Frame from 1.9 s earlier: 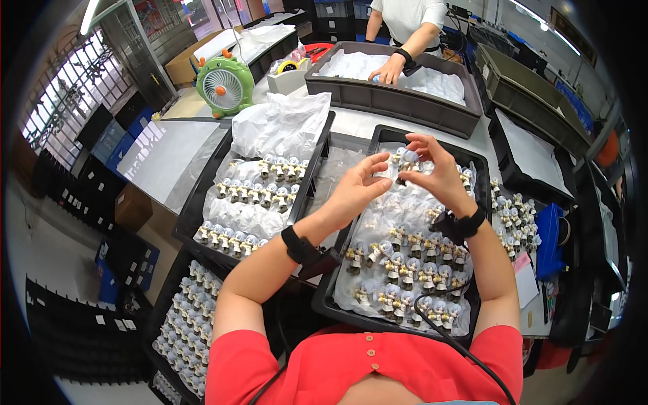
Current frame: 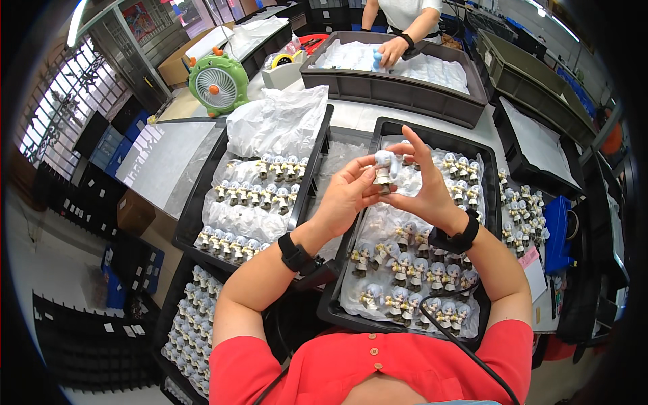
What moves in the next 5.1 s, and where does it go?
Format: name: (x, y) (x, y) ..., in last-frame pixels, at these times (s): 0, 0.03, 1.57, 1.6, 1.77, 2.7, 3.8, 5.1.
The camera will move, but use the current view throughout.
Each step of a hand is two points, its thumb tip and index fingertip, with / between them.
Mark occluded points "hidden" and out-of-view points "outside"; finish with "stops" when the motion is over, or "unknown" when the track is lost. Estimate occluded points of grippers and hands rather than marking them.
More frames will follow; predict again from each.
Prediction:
white and gold figurine: (384, 171) (383, 172) (381, 166) (376, 163) (308, 138) (257, 162) stops
white and gold figurine: (420, 157) (420, 157) (420, 157) (420, 157) (420, 157) (420, 157) (400, 155) (385, 179)
left hand: (368, 163)/(383, 155) (367, 162)/(384, 158) (372, 167)/(381, 156) (370, 165)/(378, 155) (303, 142)/(302, 132) (257, 162)/(252, 155) (389, 181)/(383, 152) (380, 170)/(397, 165)
right hand: (386, 198)/(404, 128) (386, 198)/(402, 130) (386, 196)/(390, 141) (386, 196)/(391, 139) (392, 187)/(398, 135) (420, 148)/(425, 120) (403, 174)/(404, 141) (382, 208)/(388, 152)

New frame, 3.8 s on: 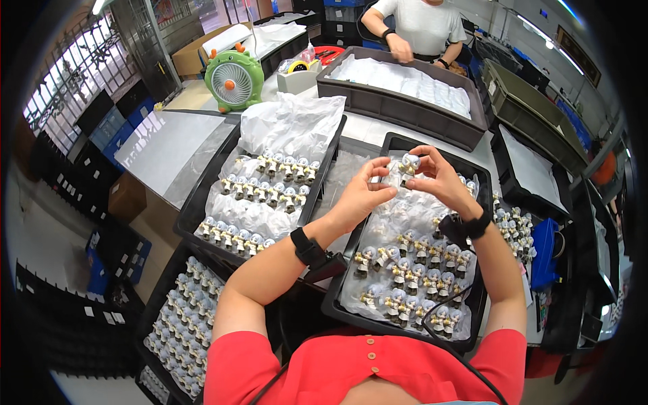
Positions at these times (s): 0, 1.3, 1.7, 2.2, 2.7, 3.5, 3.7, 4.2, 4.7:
white and gold figurine: (406, 168) (395, 187) (392, 187) (391, 184) (395, 179) (280, 133) (243, 152) (249, 159) (245, 161)
left hand: (396, 189)/(392, 163) (391, 177)/(404, 176) (383, 171)/(400, 170) (382, 170)/(397, 169) (384, 171)/(399, 167) (282, 124)/(273, 117) (246, 150)/(238, 144) (241, 150)/(244, 147) (235, 164)/(240, 160)
right hand: (408, 185)/(411, 155) (388, 213)/(401, 162) (389, 213)/(404, 156) (391, 211)/(400, 163) (395, 208)/(402, 161) (410, 187)/(416, 153) (405, 183)/(408, 157) (408, 183)/(408, 161) (409, 183)/(408, 168)

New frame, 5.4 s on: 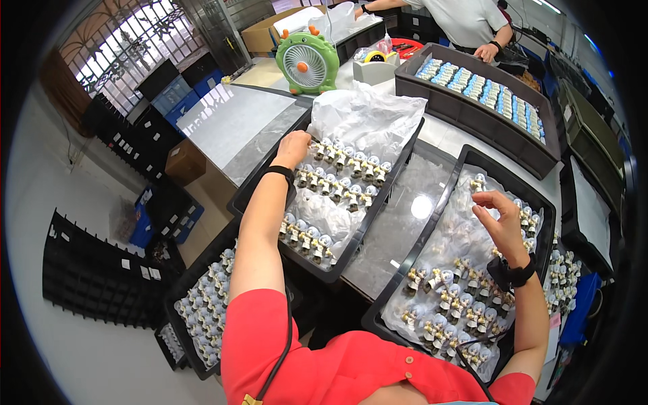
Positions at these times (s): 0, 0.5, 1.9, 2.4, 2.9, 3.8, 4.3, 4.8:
white and gold figurine: hidden hidden (468, 195) (455, 203) (459, 206) (457, 210) (462, 207) (333, 114)
left hand: (305, 144)/(308, 143) (304, 145)/(311, 141) (461, 212)/(464, 179) (457, 210)/(457, 179) (451, 199)/(459, 182) (455, 201)/(471, 198) (455, 197)/(476, 197) (343, 114)/(335, 101)
right hand: (477, 209)/(477, 199) (515, 182)/(513, 177) (466, 212)/(474, 184) (451, 231)/(467, 183) (454, 231)/(474, 187) (450, 237)/(473, 191) (455, 234)/(477, 190) (472, 216)/(483, 185)

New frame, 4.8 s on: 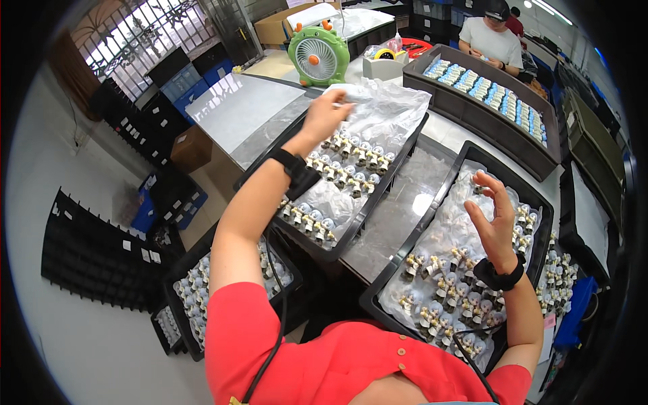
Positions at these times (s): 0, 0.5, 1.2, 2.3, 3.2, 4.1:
white and gold figurine: (341, 104) (322, 128) (318, 136) hidden hidden hidden
white tissue sheet: (381, 111) (381, 111) (381, 111) (315, 172) (317, 182) (318, 182)
left hand: (350, 105)/(344, 93) (319, 128)/(316, 123) (311, 134)/(309, 133) (318, 258)/(309, 249) (343, 182)/(327, 164) (329, 187)/(333, 150)
right hand: (470, 205)/(480, 176) (470, 202)/(474, 181) (467, 204)/(468, 188) (458, 211)/(457, 200) stops

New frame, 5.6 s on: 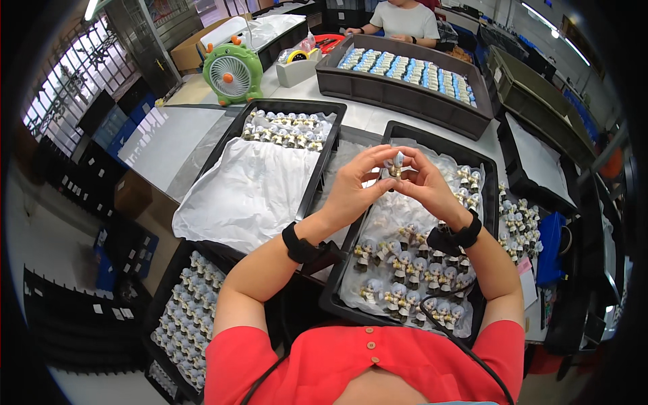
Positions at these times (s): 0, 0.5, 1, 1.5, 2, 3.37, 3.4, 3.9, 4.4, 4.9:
white and gold figurine: (395, 167) (392, 170) (397, 177) (395, 175) (392, 174) (304, 182) (303, 182) (304, 186) stops
white and gold figurine: (407, 237) (407, 237) (407, 237) (407, 237) (407, 237) hidden hidden hidden (407, 231) (398, 177)
left hand: (392, 181)/(395, 151) (390, 182)/(389, 154) (389, 179)/(397, 164) (383, 170)/(397, 161) (382, 167)/(396, 159) (308, 187)/(304, 176) (308, 187)/(304, 177) (310, 186)/(303, 178) (297, 175)/(280, 166) (397, 185)/(393, 149)
right hand: (395, 182)/(393, 150) (387, 196)/(389, 155) (387, 200)/(396, 151) (390, 202)/(398, 145) (389, 201)/(393, 151) (399, 185)/(392, 160) (398, 185)/(392, 161) (397, 186)/(390, 169) (409, 238)/(404, 221) (403, 185)/(405, 163)

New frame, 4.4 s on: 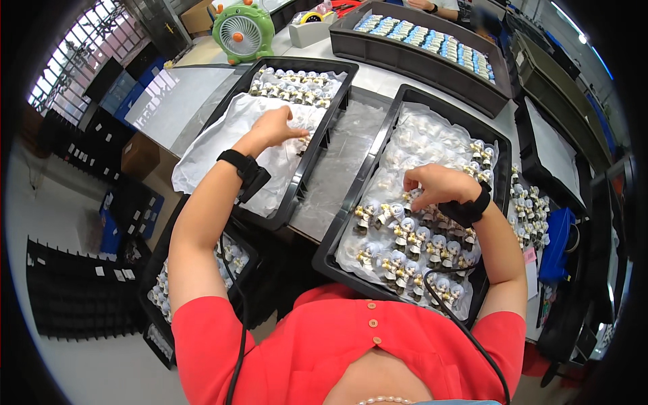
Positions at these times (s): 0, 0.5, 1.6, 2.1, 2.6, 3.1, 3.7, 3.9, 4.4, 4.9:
white and gold figurine: (413, 199) (408, 139) (405, 147) (399, 137) (404, 133) (398, 137) (289, 130) (296, 140) (295, 142) hidden
left hand: (303, 132)/(287, 121) (406, 146)/(405, 110) (395, 130)/(414, 140) (387, 119)/(411, 126) (388, 119)/(410, 123) (402, 146)/(399, 115) (296, 131)/(292, 119) (297, 145)/(293, 130) (299, 141)/(295, 132) (377, 127)/(382, 114)
right hand: (415, 207)/(412, 189) (412, 148)/(416, 124) (389, 170)/(419, 100) (392, 168)/(408, 107) (401, 161)/(407, 109) (411, 140)/(404, 118) (400, 149)/(394, 138) (401, 152)/(395, 142) (406, 164)/(403, 153) (392, 224)/(391, 198)

